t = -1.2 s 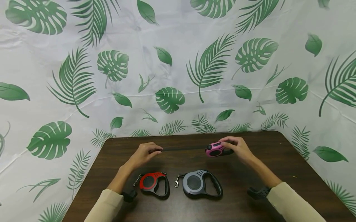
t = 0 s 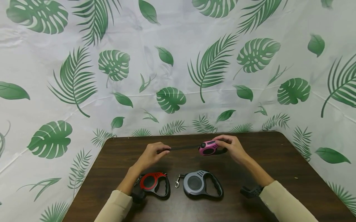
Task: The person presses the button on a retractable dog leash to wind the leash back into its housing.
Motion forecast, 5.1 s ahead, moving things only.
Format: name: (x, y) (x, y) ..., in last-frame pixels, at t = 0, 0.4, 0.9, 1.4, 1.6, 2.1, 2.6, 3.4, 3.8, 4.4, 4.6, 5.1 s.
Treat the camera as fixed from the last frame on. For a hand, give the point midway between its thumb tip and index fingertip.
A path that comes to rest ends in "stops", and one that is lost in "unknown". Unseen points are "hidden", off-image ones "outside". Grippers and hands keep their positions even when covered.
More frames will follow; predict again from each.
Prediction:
pink retractable dog leash: (210, 148) (209, 148) (206, 149) (204, 150) (203, 151) (201, 151) (200, 153) (199, 154) (198, 156) (197, 158) stops
left hand: (172, 151) (174, 151) (178, 151) (182, 151) (184, 151) (187, 152) (189, 153) stops
right hand: (216, 141) (214, 141) (211, 142) (209, 143) (208, 143) (207, 144) (205, 145) (204, 146) (202, 149) stops

